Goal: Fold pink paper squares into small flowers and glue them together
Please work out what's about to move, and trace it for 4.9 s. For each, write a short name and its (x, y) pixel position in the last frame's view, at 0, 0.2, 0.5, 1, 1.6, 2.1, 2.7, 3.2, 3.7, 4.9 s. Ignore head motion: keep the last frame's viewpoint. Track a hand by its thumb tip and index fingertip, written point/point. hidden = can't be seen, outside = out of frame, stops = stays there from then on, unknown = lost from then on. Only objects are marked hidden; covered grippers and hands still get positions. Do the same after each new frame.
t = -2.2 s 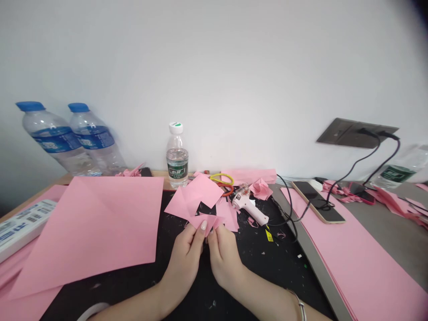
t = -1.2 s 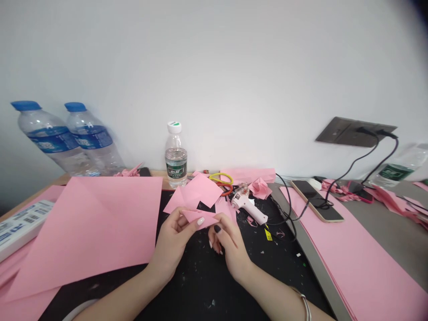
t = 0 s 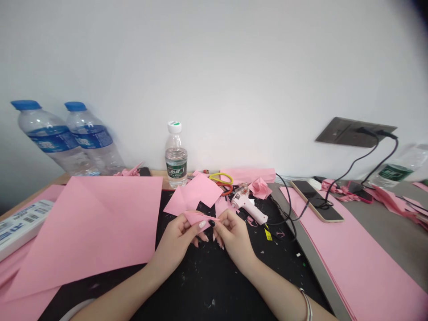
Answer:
small folded pink paper square: (199, 218) (199, 219) (199, 219) (199, 220) (206, 224) (212, 228) (213, 223) (211, 221) (210, 225) (209, 227)
left hand: (206, 221)/(207, 219) (206, 221)/(208, 218) (205, 221)/(209, 219) (205, 221)/(208, 221) (207, 230)/(210, 225) (210, 232)/(207, 233) (207, 229)/(206, 235) (205, 228)/(206, 233) (203, 228)/(204, 238) (205, 222)/(204, 229)
right hand: (213, 220)/(218, 227) (212, 219)/(217, 225) (212, 219)/(217, 226) (212, 219)/(216, 228) (209, 227)/(212, 227) (214, 220)/(226, 233) (212, 221)/(216, 231) (211, 223)/(212, 230) (211, 223)/(220, 234) (211, 222)/(219, 235)

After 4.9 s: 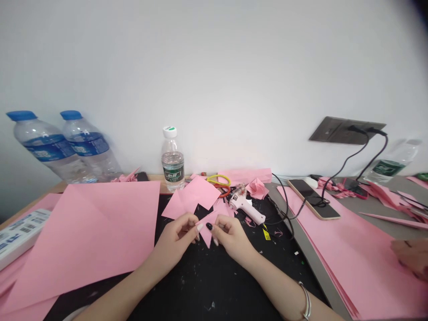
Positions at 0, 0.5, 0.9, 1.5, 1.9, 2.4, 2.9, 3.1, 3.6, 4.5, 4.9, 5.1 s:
small folded pink paper square: (207, 229) (202, 226) (203, 224) (199, 225) (200, 231) (201, 232) (204, 233) (203, 233) (203, 235) (205, 242) (204, 241) (204, 237)
left hand: (202, 225)/(202, 231) (200, 220)/(203, 233) (199, 218)/(198, 231) (200, 218)/(205, 223) (206, 231)/(208, 226) (207, 237)/(209, 226) (207, 231)/(211, 226) (209, 236)/(211, 227) (209, 238)/(208, 233) (208, 243)/(206, 227) (208, 243)/(206, 227) (209, 239)/(206, 223)
right hand: (208, 224)/(217, 236) (218, 213)/(215, 226) (213, 220)/(210, 227) (206, 236)/(202, 229) (205, 235)/(208, 236) (206, 228)/(215, 232) (206, 226)/(217, 230) (206, 226)/(217, 230) (205, 227)/(216, 230) (206, 229)/(219, 239) (207, 229)/(216, 241) (210, 225)/(216, 238)

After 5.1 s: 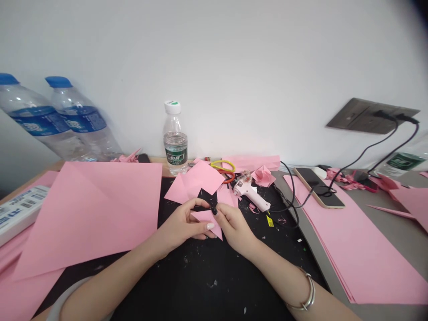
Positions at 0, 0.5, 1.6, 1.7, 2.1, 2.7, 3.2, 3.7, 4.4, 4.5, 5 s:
small folded pink paper square: (208, 221) (207, 221) (210, 214) (211, 220) (212, 214) (212, 215) (209, 212) (202, 210) (199, 209) (199, 209) (205, 212)
left hand: (214, 224)/(211, 208) (211, 227)/(210, 206) (212, 219)/(210, 226) (213, 223)/(211, 231) (213, 217)/(216, 220) (212, 217)/(216, 217) (210, 213)/(215, 212) (205, 208)/(211, 206) (209, 213)/(211, 204) (209, 214)/(210, 204) (214, 221)/(212, 211)
right hand: (214, 210)/(221, 223) (215, 213)/(218, 226) (215, 210)/(221, 219) (214, 209)/(224, 221) (217, 207)/(222, 205) (217, 206)/(220, 207) (220, 208)/(214, 213) (220, 212)/(206, 210) (218, 213)/(204, 213) (219, 213)/(204, 213) (214, 211)/(215, 218)

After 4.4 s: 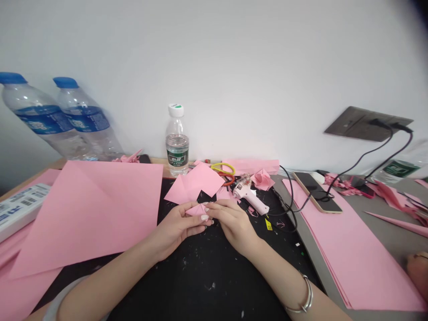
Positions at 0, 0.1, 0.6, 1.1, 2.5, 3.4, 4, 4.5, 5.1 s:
small folded pink paper square: (199, 210) (199, 210) (205, 214) (204, 216) (212, 214) (202, 215) (203, 215) (203, 216) (204, 218)
left hand: (209, 215)/(210, 206) (208, 216)/(209, 205) (213, 223)/(211, 213) (213, 224)/(209, 213) (205, 205)/(205, 209) (210, 217)/(205, 205) (211, 217)/(206, 205) (215, 221)/(207, 206) (212, 223)/(207, 207)
right hand: (218, 215)/(203, 214) (218, 215)/(203, 215) (214, 213)/(214, 220) (212, 213)/(213, 225) (215, 214)/(211, 215) (211, 213)/(218, 220) (211, 213)/(221, 220) (214, 213)/(220, 219) (214, 212)/(219, 216)

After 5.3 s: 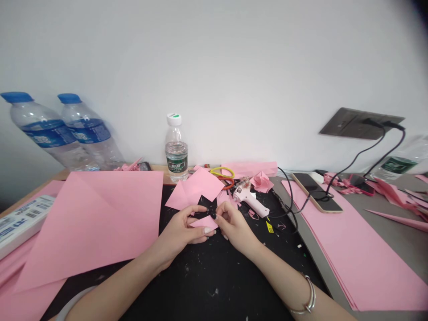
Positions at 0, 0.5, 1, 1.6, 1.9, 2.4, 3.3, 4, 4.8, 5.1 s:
small folded pink paper square: (205, 223) (205, 223) (205, 222) (207, 226) (207, 221) (206, 217) (211, 219) (205, 218) (204, 218) (211, 234)
left hand: (213, 227)/(207, 211) (213, 226)/(207, 210) (213, 227)/(206, 211) (215, 230)/(209, 213) (213, 226)/(208, 211) (211, 223)/(205, 208) (211, 219)/(217, 220) (207, 214)/(214, 218) (211, 223)/(214, 219) (218, 239)/(214, 212)
right hand: (214, 216)/(219, 220) (214, 212)/(220, 222) (213, 217)/(219, 232) (213, 217)/(221, 233) (215, 214)/(222, 231) (214, 218)/(218, 234) (216, 215)/(217, 216) (218, 221)/(204, 217) (219, 221)/(208, 214) (212, 222)/(220, 240)

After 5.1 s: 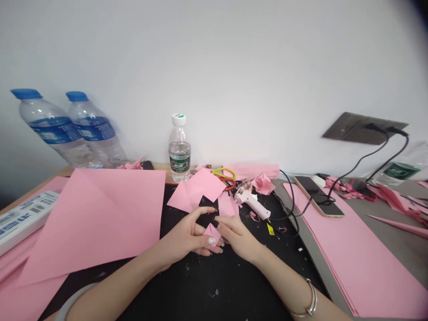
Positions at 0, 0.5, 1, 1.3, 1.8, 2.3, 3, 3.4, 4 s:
small folded pink paper square: (212, 235) (211, 235) (211, 235) (212, 239) (211, 235) (209, 215) (208, 217) (208, 219) (208, 223)
left hand: (219, 239)/(215, 212) (218, 241)/(215, 211) (218, 241)/(214, 210) (219, 246)/(216, 212) (219, 241)/(216, 211) (209, 218)/(209, 215) (212, 219)/(215, 228) (214, 223)/(217, 218) (216, 222)/(219, 221)
right hand: (214, 222)/(222, 241) (212, 226)/(223, 241) (215, 227)/(223, 240) (212, 228)/(221, 246) (213, 224)/(222, 238) (214, 219)/(217, 224) (216, 220)/(208, 211) (218, 223)/(206, 212) (220, 219)/(209, 215)

